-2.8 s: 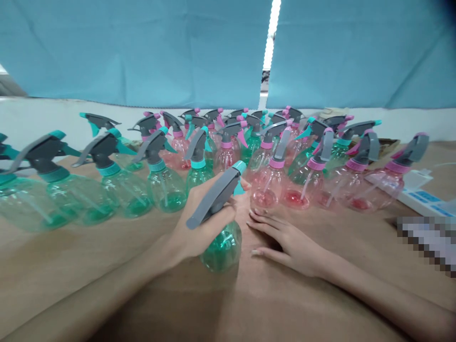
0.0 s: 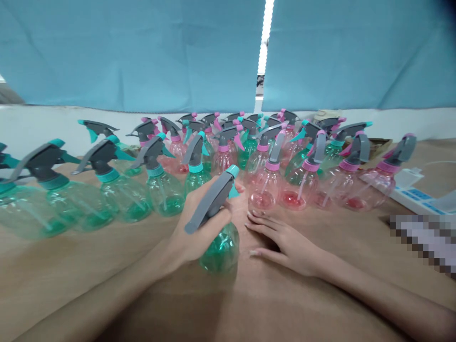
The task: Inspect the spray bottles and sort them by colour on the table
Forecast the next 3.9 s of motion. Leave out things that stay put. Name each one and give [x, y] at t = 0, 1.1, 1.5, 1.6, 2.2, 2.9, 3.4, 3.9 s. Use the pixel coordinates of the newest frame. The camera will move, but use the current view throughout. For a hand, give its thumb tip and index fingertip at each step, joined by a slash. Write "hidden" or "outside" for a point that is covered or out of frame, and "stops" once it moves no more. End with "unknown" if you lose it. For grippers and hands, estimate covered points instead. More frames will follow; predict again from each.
left hand: [227, 210]/[233, 203] [228, 207]/[241, 190] [228, 209]/[243, 187] [228, 208]/[242, 187] [229, 209]/[240, 190] [226, 212]/[233, 205] [228, 208]/[239, 189] [228, 207]/[241, 187]

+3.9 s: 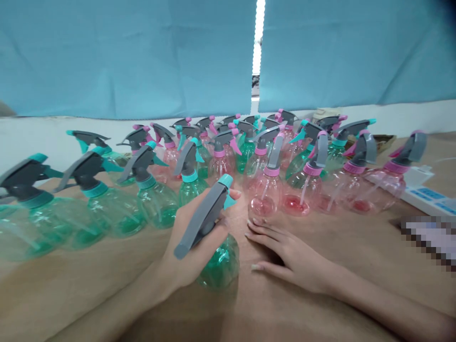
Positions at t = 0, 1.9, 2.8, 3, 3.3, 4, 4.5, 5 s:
green spray bottle: [215, 240] [206, 253] [226, 260] [226, 263] [219, 254] [229, 201] [231, 188] [230, 186]
left hand: [225, 223]/[238, 198] [223, 221]/[233, 216] [243, 202]/[243, 187] [247, 203]/[239, 184] [248, 223]/[230, 175] [215, 205]/[215, 187] [216, 203]/[217, 192] [224, 213]/[224, 200]
right hand: [256, 272]/[245, 235] [257, 272]/[245, 235] [232, 291]/[228, 224] [212, 291]/[219, 219] [208, 272]/[221, 214] [226, 215]/[230, 188] [233, 205]/[234, 171] [235, 206]/[235, 172]

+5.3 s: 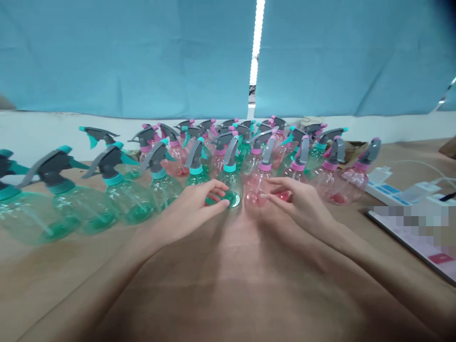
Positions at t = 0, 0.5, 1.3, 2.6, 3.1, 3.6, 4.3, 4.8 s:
pink spray bottle: [262, 175] [266, 175] [273, 219] [247, 230] [244, 227] [240, 227] stops
left hand: [229, 199]/[229, 192] [246, 202]/[246, 204] [269, 215]/[258, 183] [242, 215]/[241, 214] [242, 217]/[247, 214] [238, 218]/[243, 215] [241, 216]/[248, 207] [242, 218]/[251, 212]
right hand: [267, 194]/[264, 180] [257, 178]/[263, 166] [253, 236]/[258, 207] [266, 269]/[251, 221] [267, 269]/[252, 222] [266, 262]/[252, 223] [263, 247]/[252, 224] [263, 246]/[253, 223]

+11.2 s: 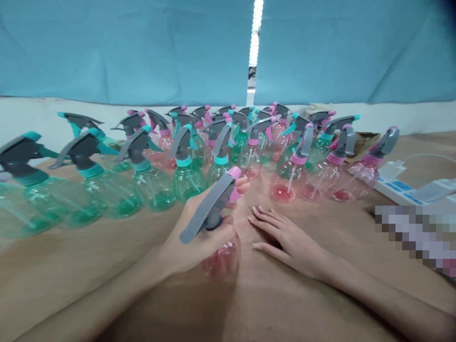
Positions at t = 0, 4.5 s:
right hand: [255, 248]/[249, 219] [251, 263]/[247, 216]

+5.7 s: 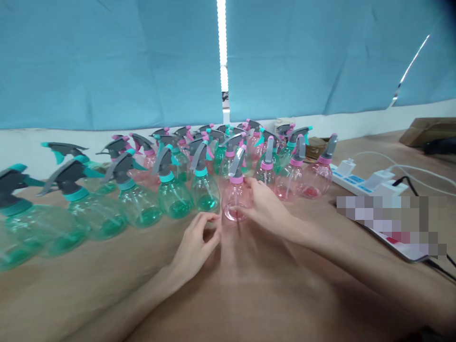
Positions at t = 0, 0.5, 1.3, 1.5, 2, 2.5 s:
pink spray bottle: [236, 188] [235, 180] [235, 175] stops
pink spray bottle: [266, 170] [266, 170] [266, 170] [266, 170] [265, 175] [267, 195]
left hand: [217, 228]/[220, 222] [219, 231]/[226, 229] [220, 231]/[226, 229] [221, 228]/[225, 227] [238, 217]/[241, 214] [255, 203]/[248, 192]
right hand: [236, 206]/[238, 180] [233, 193]/[238, 180] [264, 183]/[264, 172] [277, 179]/[280, 171] [257, 177]/[265, 170] [258, 202]/[268, 192]

